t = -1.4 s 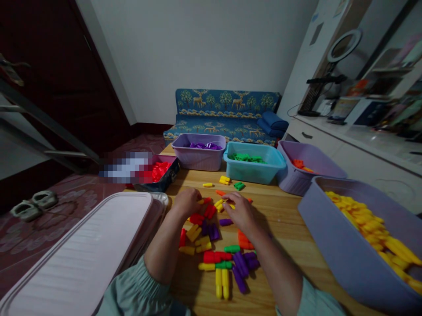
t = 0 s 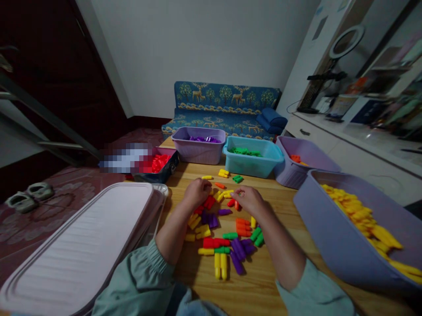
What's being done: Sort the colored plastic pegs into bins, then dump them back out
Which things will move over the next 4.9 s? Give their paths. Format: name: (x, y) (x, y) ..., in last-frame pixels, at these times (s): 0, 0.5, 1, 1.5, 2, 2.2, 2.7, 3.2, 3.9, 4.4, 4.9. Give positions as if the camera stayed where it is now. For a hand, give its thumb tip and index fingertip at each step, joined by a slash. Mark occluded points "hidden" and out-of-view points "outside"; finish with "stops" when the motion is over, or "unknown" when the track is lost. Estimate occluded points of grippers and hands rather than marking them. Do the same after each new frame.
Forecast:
pile of mixed colored pegs: (223, 230) (223, 230) (220, 227) (224, 197) (224, 195) (223, 197) (227, 197) stops
left hand: (211, 187)/(211, 186) (196, 253)/(199, 207) (217, 273)/(211, 213) (214, 204)/(217, 184) (220, 179)/(213, 166) (227, 181)/(225, 173) (191, 175)/(192, 168) (189, 191)/(191, 187) (213, 183)/(214, 185) (221, 191)/(223, 187) (223, 193)/(222, 186)
right hand: (231, 193)/(234, 196) (248, 256)/(251, 216) (230, 265)/(237, 219) (231, 210)/(233, 190) (236, 176)/(238, 170) (230, 181)/(230, 176) (237, 190)/(232, 186) (217, 228)/(212, 214) (230, 203)/(226, 200) (217, 198)/(221, 189) (217, 193)/(219, 191)

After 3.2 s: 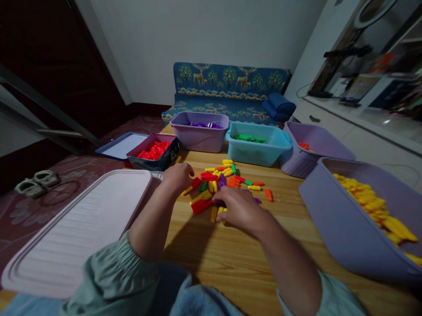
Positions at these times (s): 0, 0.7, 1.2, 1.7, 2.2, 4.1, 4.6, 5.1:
bunch of yellow pegs: hidden (218, 179) (220, 177) (224, 175) (225, 176) (361, 166) (330, 154) (323, 154)
left hand: (190, 180)/(192, 176) (214, 171)/(216, 174) (223, 180)/(225, 176) (225, 182)/(224, 175) (224, 182)/(223, 176) (222, 184)/(224, 180) (227, 177)/(226, 172) (334, 137)/(342, 141)
right hand: (218, 217)/(213, 203) (233, 192)/(228, 189) (219, 187)/(223, 178) (219, 182)/(222, 180) (221, 181)/(223, 181) (355, 166)/(370, 156) (325, 157)/(337, 151) (318, 158)/(324, 151)

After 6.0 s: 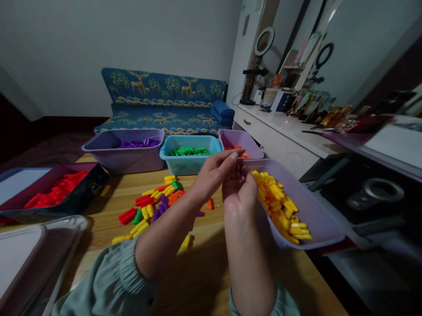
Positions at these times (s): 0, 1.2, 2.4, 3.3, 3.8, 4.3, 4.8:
bunch of yellow pegs: (187, 241) (187, 241) (185, 238) (185, 240) (176, 216) (180, 220) (218, 200)
left hand: (241, 154)/(248, 151) (150, 227)/(160, 220) (144, 243)/(159, 234) (166, 197)/(166, 193) (156, 216)/(162, 212) (157, 225)/(167, 211) (199, 213)/(202, 182)
right hand: (242, 166)/(241, 162) (247, 206)/(240, 190) (180, 242)/(171, 236) (181, 250)/(171, 236) (162, 221)/(170, 211) (159, 229)/(170, 216) (212, 202)/(210, 197)

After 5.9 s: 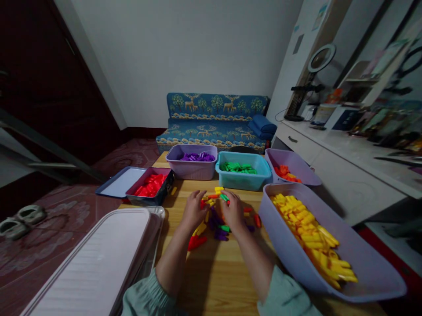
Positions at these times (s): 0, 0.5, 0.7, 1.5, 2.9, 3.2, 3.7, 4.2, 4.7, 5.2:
bunch of yellow pegs: (218, 190) (213, 202) (214, 204) (219, 219) (295, 202) (298, 208) hidden hidden hidden hidden
left hand: (206, 204)/(206, 192) (207, 210)/(209, 202) (208, 211)/(212, 202) (213, 210)/(218, 216) (299, 209)/(305, 192) (298, 212)/(305, 196) (188, 216)/(191, 207) (197, 219)/(203, 212) (194, 217)/(200, 210) (195, 214)/(202, 209)
right hand: (225, 200)/(220, 192) (218, 200)/(219, 196) (220, 205)/(220, 199) (215, 220)/(215, 213) (295, 207)/(287, 198) (298, 207)/(291, 199) (233, 213)/(227, 204) (229, 222)/(222, 211) (209, 223)/(199, 216) (204, 220)/(200, 219)

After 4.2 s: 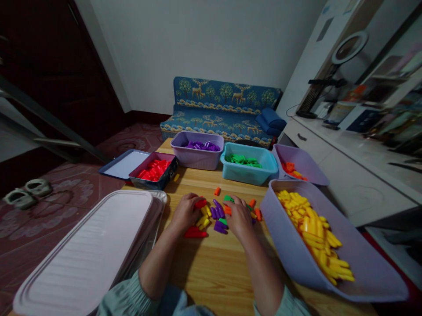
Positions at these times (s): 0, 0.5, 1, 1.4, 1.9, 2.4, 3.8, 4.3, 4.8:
bunch of red pegs: (200, 204) (198, 200) (199, 201) (213, 195) (213, 198) (212, 200) (177, 173) hidden hidden
left hand: (198, 207)/(205, 200) (196, 204)/(202, 198) (197, 201)/(204, 197) (205, 191)/(208, 189) (210, 195)/(207, 196) (210, 196)/(207, 197) (175, 173)/(174, 171) (172, 169)/(168, 164) (186, 213)/(194, 209)
right hand: (231, 212)/(224, 202) (211, 212)/(202, 204) (206, 208)/(201, 207) (219, 197)/(220, 192) (214, 200)/(217, 198) (211, 203)/(213, 196) (212, 202)/(215, 197) (211, 204)/(212, 199) (204, 232)/(196, 227)

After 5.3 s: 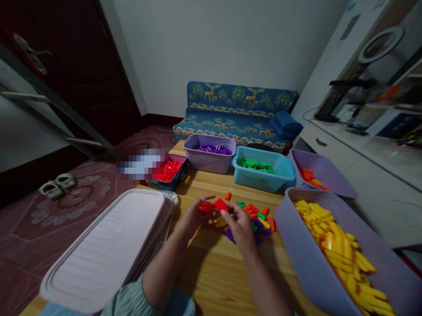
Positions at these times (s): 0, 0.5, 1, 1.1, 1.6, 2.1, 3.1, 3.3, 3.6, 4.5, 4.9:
bunch of red pegs: (214, 207) (206, 206) (215, 214) (214, 213) (215, 209) (221, 209) (199, 197) (174, 174) hidden hidden hidden
left hand: (207, 198)/(214, 197) (212, 200)/(215, 203) (202, 194)/(224, 199) (201, 194)/(223, 199) (203, 197)/(217, 196) (207, 199)/(218, 199) (200, 193)/(199, 188) (171, 170)/(170, 166) unknown
right hand: (223, 210)/(222, 208) (237, 204)/(233, 209) (212, 214)/(213, 198) (211, 215)/(212, 199) (227, 205)/(225, 201) (237, 203)/(237, 201) (212, 188)/(209, 184) (192, 157)/(180, 161) (185, 153)/(174, 157) (239, 212)/(239, 206) (245, 216)/(236, 206)

